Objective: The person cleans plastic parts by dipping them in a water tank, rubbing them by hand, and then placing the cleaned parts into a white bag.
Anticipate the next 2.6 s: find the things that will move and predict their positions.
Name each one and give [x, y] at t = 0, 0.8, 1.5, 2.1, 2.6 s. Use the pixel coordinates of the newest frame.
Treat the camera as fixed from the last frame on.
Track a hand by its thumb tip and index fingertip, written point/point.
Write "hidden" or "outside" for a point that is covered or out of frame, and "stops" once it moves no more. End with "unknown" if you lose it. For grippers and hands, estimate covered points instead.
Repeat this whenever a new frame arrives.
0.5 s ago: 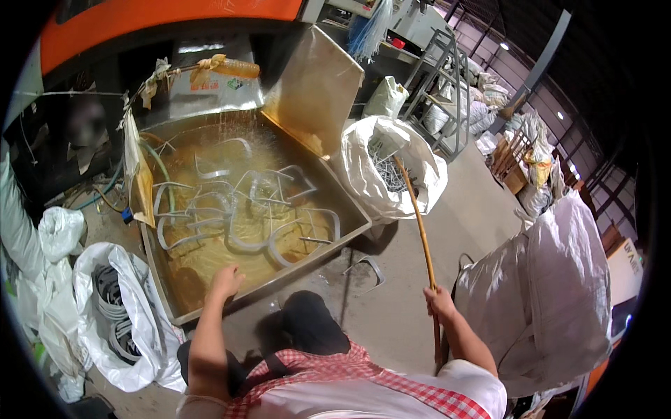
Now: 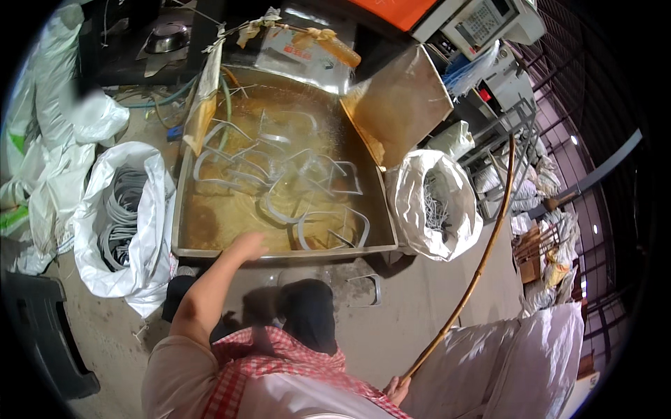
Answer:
long wooden stick: [477, 275] [336, 240] [359, 214] [351, 224] [343, 242]
right hand: [397, 377]/[396, 380] [370, 313]/[377, 315] [348, 256]/[351, 264] [352, 281]/[350, 286] [355, 295]/[357, 290]

